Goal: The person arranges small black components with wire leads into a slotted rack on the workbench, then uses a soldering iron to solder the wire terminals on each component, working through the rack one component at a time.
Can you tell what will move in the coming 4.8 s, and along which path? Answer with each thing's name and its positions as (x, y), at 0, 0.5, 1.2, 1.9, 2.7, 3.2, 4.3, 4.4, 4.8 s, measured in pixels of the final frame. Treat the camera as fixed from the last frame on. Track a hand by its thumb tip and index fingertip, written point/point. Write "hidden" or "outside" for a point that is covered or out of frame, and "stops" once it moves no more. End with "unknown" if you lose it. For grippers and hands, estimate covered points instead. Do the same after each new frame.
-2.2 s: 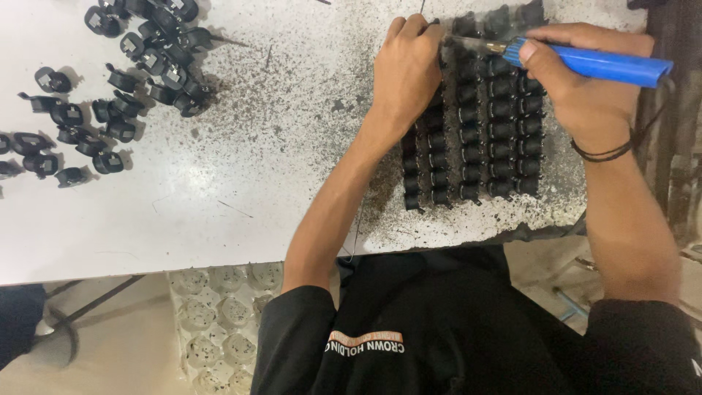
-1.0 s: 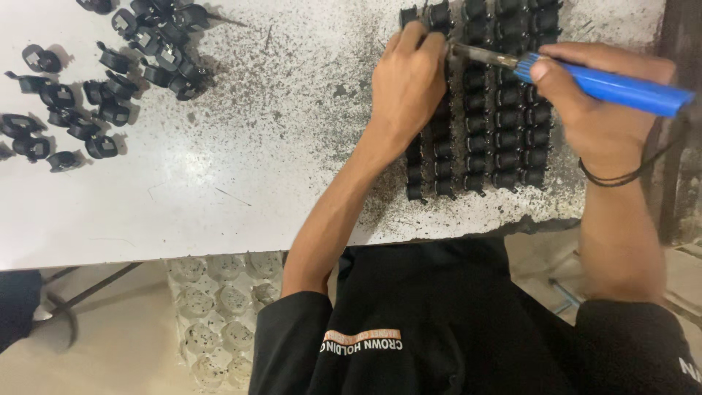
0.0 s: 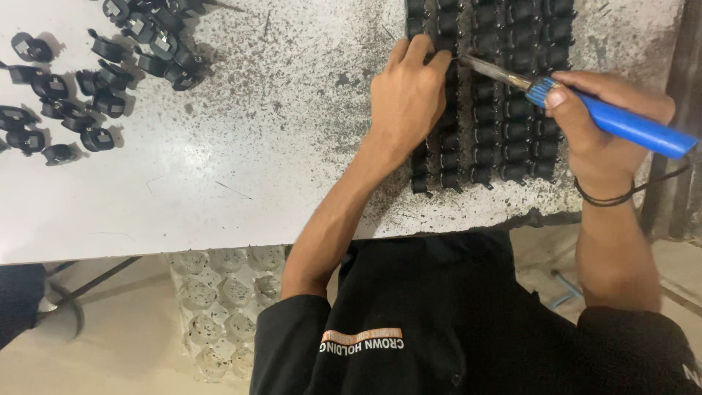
blue-handled soldering iron: (576, 104) (589, 105) (555, 141) (565, 164) (566, 185) (552, 196) (554, 215) stops
thin solder wire: (454, 58) (441, 46) (458, 79) (450, 103) (447, 111) (457, 125) (456, 147) stops
left hand: (433, 76)/(444, 59) (428, 63)/(430, 51) (438, 99)/(450, 87) (433, 113)/(442, 99) (433, 121)/(439, 108) (440, 138)/(449, 127) (438, 158)/(448, 144) (436, 156)/(446, 143) (443, 158)/(451, 148)
right hand: (555, 94)/(558, 79) (564, 88)/(570, 71) (534, 123)/(545, 106) (554, 154)/(562, 138) (555, 171)/(559, 154) (531, 180)/(542, 161) (538, 200)/(550, 180) (531, 201)/(543, 178) (530, 199)/(544, 179)

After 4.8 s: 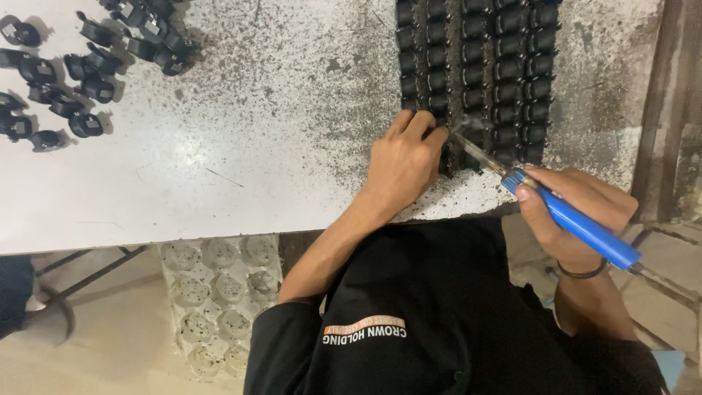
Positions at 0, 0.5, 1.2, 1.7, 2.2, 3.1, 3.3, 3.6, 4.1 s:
blue-handled soldering iron: (542, 199) (574, 194) (543, 223) (526, 227) (548, 247) (545, 248) (554, 238) (520, 255) (514, 253)
thin solder wire: (450, 132) (424, 122) (446, 155) (452, 151) (433, 173) (444, 169) (398, 161) (400, 183) (416, 178)
left hand: (435, 145)/(443, 135) (417, 139)/(418, 125) (428, 167)/(438, 150) (438, 166)/(446, 151) (417, 185)/(427, 169) (434, 182)/(437, 168) (392, 181)/(394, 161) (398, 192)/(391, 176) (412, 188)/(410, 169)
right hand: (521, 181)/(534, 161) (549, 183)/(558, 167) (524, 211)/(535, 191) (506, 221)/(516, 206) (538, 240)/(546, 219) (528, 239)/(537, 217) (538, 235)/(545, 217) (508, 251)/(515, 231) (496, 248)/(507, 225)

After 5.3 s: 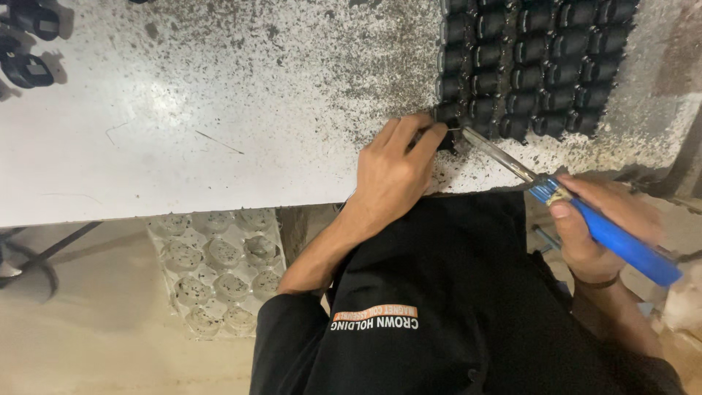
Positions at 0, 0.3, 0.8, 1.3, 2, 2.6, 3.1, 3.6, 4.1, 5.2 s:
blue-handled soldering iron: (568, 204) (564, 206) (599, 189) (575, 180) (584, 178) (580, 151) (571, 153) (578, 148) (581, 169) (596, 112)
thin solder wire: (452, 129) (453, 127) (425, 123) (457, 102) (452, 95) (457, 76) (460, 69) (457, 69) (451, 99) (458, 36)
left hand: (426, 147)/(441, 124) (430, 146)/(443, 123) (420, 130)/(419, 119) (440, 112)/(446, 100) (435, 115)/(441, 97) (424, 85)/(444, 69) (437, 84)/(448, 67) (441, 82)/(445, 67) (432, 112)/(439, 97) (433, 45)/(444, 34)
right hand: (554, 206)/(567, 182) (546, 201)/(559, 176) (579, 178)/(583, 157) (557, 172)/(570, 145) (559, 166)/(571, 143) (568, 144)/(579, 125) (546, 139)/(566, 117) (562, 135)/(576, 107) (567, 160)/(577, 141) (590, 108)/(607, 93)

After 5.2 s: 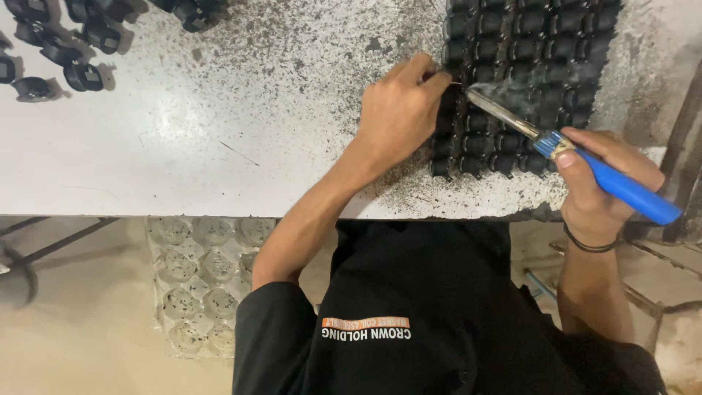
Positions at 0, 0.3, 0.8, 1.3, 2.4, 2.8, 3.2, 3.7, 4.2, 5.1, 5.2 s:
blue-handled soldering iron: (570, 155) (570, 155) (571, 146) (580, 127) (586, 112) (582, 99) (585, 90) (591, 80) (591, 81) (592, 57) (592, 55)
thin solder wire: (455, 83) (458, 91) (461, 83) (461, 56) (464, 42) (465, 37) (474, 35) (469, 33) outside (469, 11) (472, 9)
left hand: (434, 89)/(443, 81) (439, 93)/(446, 89) (449, 96)/(454, 83) (431, 66)/(456, 44) (448, 43)/(476, 16) (435, 48)/(454, 31) (443, 52)/(459, 36) (457, 39)/(461, 29) (440, 14)/outside (444, 29)/(456, 10) (446, 29)/(459, 10)
right hand: (565, 150)/(579, 140) (555, 143)/(567, 129) (551, 132)/(564, 120) (574, 123)/(584, 110) (581, 102)/(589, 86) (572, 97)/(586, 78) (568, 87)/(580, 67) (572, 70)/(587, 55) (579, 71)/(591, 52) (577, 51)/(586, 36) (576, 51)/(585, 35)

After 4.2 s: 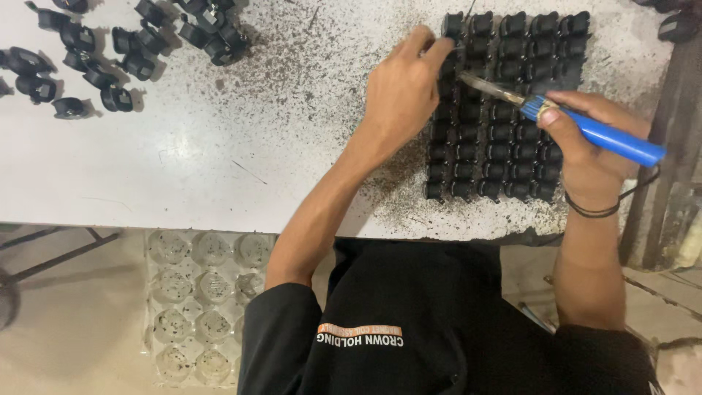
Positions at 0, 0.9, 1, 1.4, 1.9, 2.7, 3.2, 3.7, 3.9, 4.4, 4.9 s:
blue-handled soldering iron: (560, 117) (557, 96) (557, 95) (559, 92) (571, 77) (566, 66) (562, 67) outside outside outside outside
thin solder wire: (454, 48) (456, 57) (459, 56) (459, 54) (462, 45) (466, 29) (459, 28) (337, 191) (369, 188) (503, 262) (498, 248)
left hand: (431, 58)/(452, 34) (435, 71)/(445, 56) (437, 71)/(447, 56) (450, 60)/(450, 51) outside (446, 46)/(459, 32) (450, 31)/(450, 26) (406, 2)/outside (416, 49)/(425, 47) (502, 259)/(506, 259) (495, 248)/(498, 246)
right hand: (549, 109)/(559, 94) (547, 93)/(554, 81) (546, 92)/(553, 80) (543, 80)/(553, 67) (560, 70)/(564, 54) (548, 56)/(557, 44) (544, 59)/(554, 45) (675, 174)/(694, 160) outside outside outside

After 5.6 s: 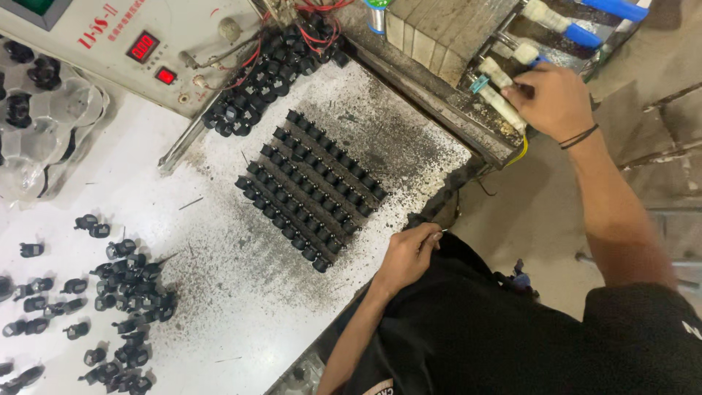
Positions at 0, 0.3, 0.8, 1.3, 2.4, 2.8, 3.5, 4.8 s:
cream-handled soldering iron: (497, 75) (552, 140) (344, 196) (402, 235) (399, 244) (396, 243) (397, 246) (385, 226)
thin solder wire: (441, 232) (440, 222) (370, 206) (319, 261) (333, 257) (331, 257) (331, 254) (321, 243)
left hand: (437, 235)/(439, 232) (435, 226)/(441, 221) (374, 213)/(378, 205) (314, 282)/(310, 263) (332, 265)/(328, 257) (332, 266)/(326, 257) (332, 264)/(327, 256) (320, 252)/(317, 245)
right hand: (504, 94)/(515, 91) (562, 158)/(579, 152) (402, 256)/(392, 225) (408, 234)/(395, 222) (401, 247)/(393, 236) (400, 248)/(392, 234) (402, 247)/(392, 234) (386, 222)/(385, 216)

